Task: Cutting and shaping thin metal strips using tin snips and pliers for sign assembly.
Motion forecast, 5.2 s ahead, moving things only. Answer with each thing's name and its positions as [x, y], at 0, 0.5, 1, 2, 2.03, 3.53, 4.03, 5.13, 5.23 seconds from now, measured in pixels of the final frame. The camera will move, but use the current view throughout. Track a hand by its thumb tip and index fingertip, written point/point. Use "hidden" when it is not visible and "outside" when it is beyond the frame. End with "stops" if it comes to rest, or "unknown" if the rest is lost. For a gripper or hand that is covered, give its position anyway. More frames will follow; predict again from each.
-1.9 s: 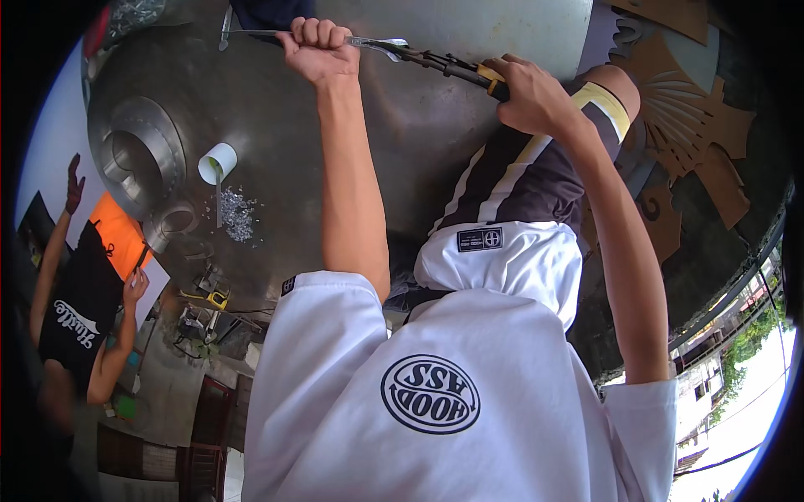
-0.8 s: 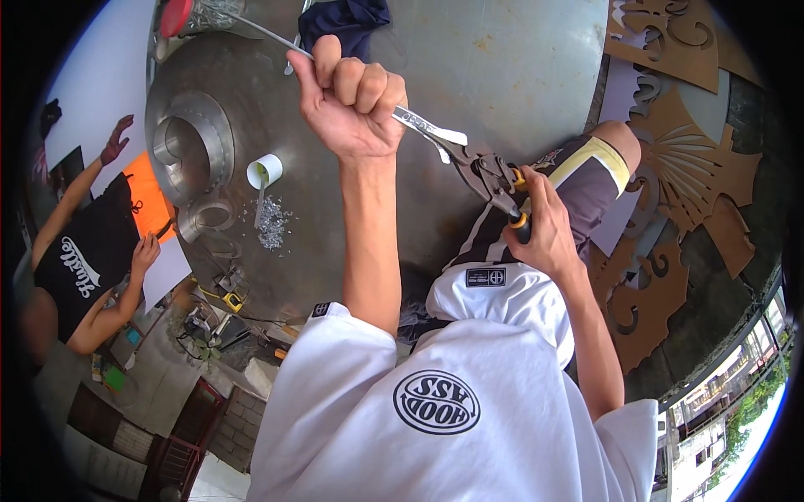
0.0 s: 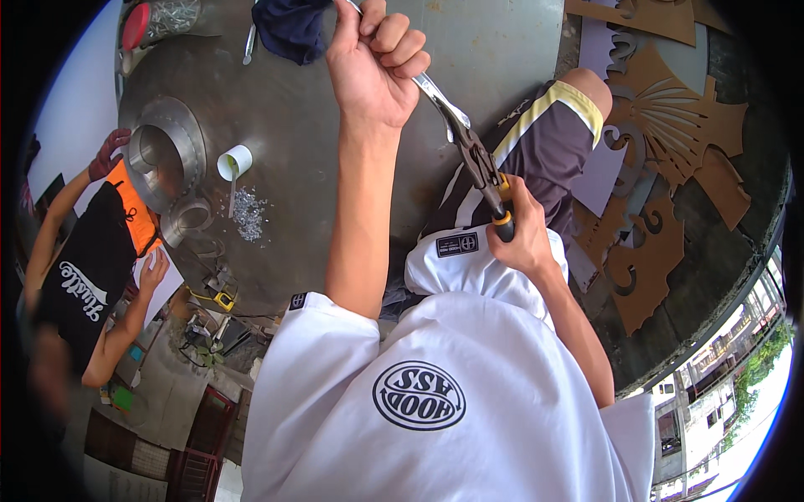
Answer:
left hand: [339, 4]/[362, 33] outside/[357, 29] outside/[340, 29] [343, 262]/[327, 273] [354, 252]/[334, 261] [352, 132]/[360, 112] [343, 134]/[361, 120] [411, 210]/[514, 311] [415, 229]/[491, 278]
right hand: [499, 223]/[500, 179] [489, 210]/[502, 172] [502, 229]/[507, 174] [528, 268]/[515, 228] [531, 270]/[517, 232] [461, 127]/[478, 112] [470, 131]/[493, 128] [485, 128]/[471, 160] [505, 117]/[485, 148]

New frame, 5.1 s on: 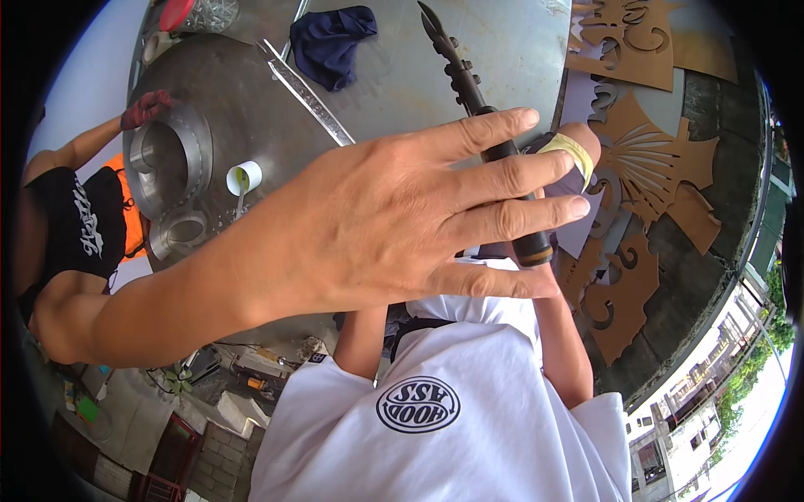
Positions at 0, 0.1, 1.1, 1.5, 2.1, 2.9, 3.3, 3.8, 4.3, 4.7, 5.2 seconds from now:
left hand: [467, 222]/[570, 287] [463, 241]/[543, 270] [540, 224]/[532, 195] [488, 219]/[487, 192] [351, 44]/[375, 18] [417, 37]/[428, 39] [426, 41]/[437, 44] [422, 16]/[439, 18] [426, 21]/[443, 23] [434, 24]/[452, 25] [412, 21]/[431, 24]
right hand: [512, 164]/[490, 193] [526, 156]/[500, 183] [565, 183]/[475, 122] [524, 160]/[500, 139] [500, 245]/[495, 208] [521, 293]/[527, 243] [519, 301]/[529, 252] [532, 289]/[543, 235] [523, 286]/[536, 235] [526, 283]/[535, 224] [512, 252]/[526, 189]

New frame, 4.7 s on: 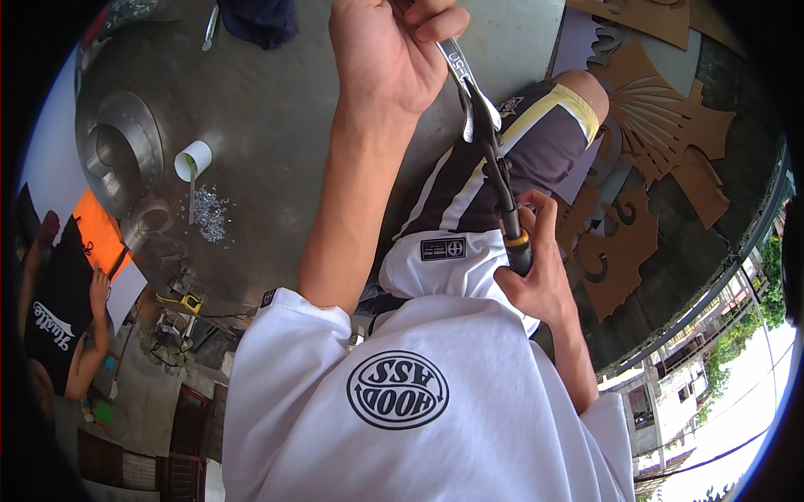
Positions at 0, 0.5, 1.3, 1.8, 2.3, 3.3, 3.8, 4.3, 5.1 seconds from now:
right hand: [509, 268]/[525, 199] [494, 230]/[515, 152] [502, 226]/[513, 198] [504, 238]/[512, 184] [508, 225]/[512, 174] [513, 213]/[526, 171] [499, 203]/[535, 169] [490, 202]/[531, 177] [506, 211]/[520, 163]

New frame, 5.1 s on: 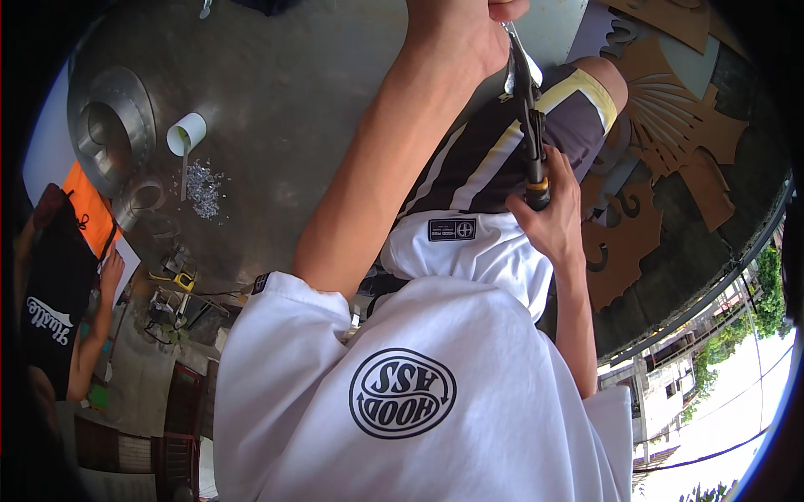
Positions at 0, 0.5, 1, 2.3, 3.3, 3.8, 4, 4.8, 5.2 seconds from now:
left hand: outside outside outside outside outside [199, 89]/[221, 69] [188, 69]/[230, 39] outside outside
right hand: [520, 196]/[537, 147] [523, 190]/[548, 159] [525, 182]/[552, 153] [546, 216]/[556, 146] [529, 188]/[545, 160] [540, 168]/[552, 131] [543, 177]/[547, 128] [532, 205]/[546, 133] [535, 220]/[555, 148]

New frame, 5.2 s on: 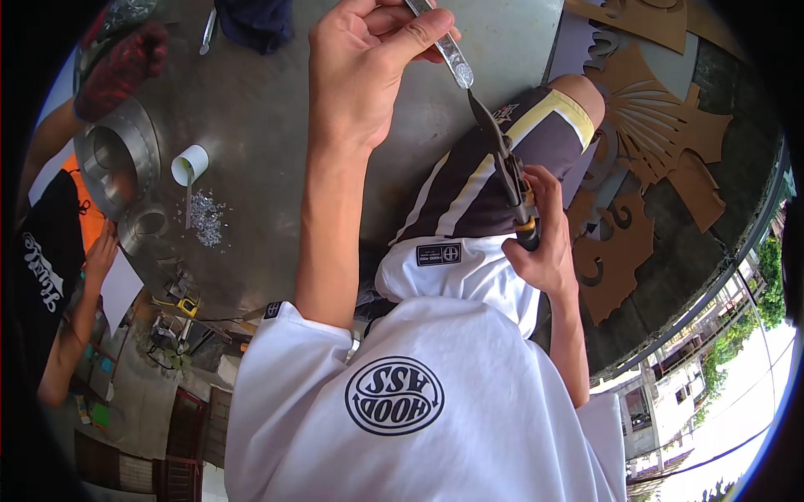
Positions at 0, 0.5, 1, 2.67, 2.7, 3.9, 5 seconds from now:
left hand: [437, 13]/[423, 9] [466, 21]/[446, 17] [467, 23]/[451, 22] unknown
right hand: [516, 239]/[530, 169] [518, 236]/[531, 168] [516, 231]/[531, 166] [516, 229]/[529, 167] [515, 229]/[529, 168] [495, 238]/[506, 188] [495, 255]/[524, 187]

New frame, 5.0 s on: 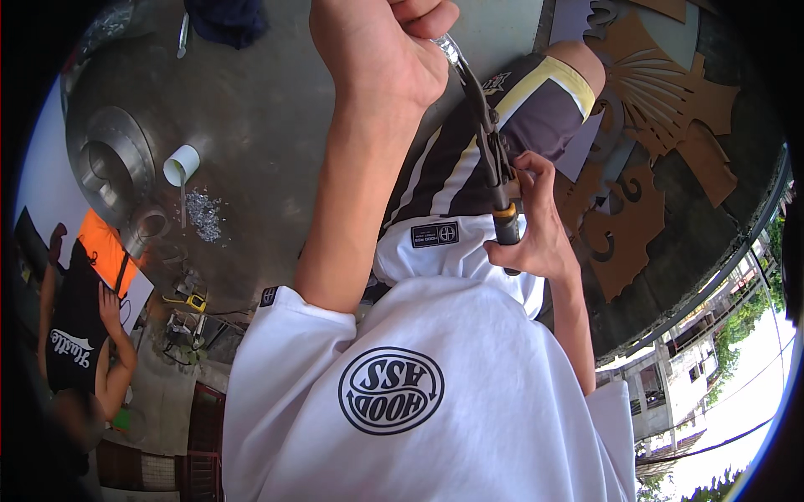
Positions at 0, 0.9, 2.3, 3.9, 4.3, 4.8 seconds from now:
right hand: [494, 233]/[521, 160] [505, 227]/[504, 191] [520, 209]/[528, 183] [517, 210]/[522, 184] [520, 206]/[526, 176] [520, 205]/[526, 176]

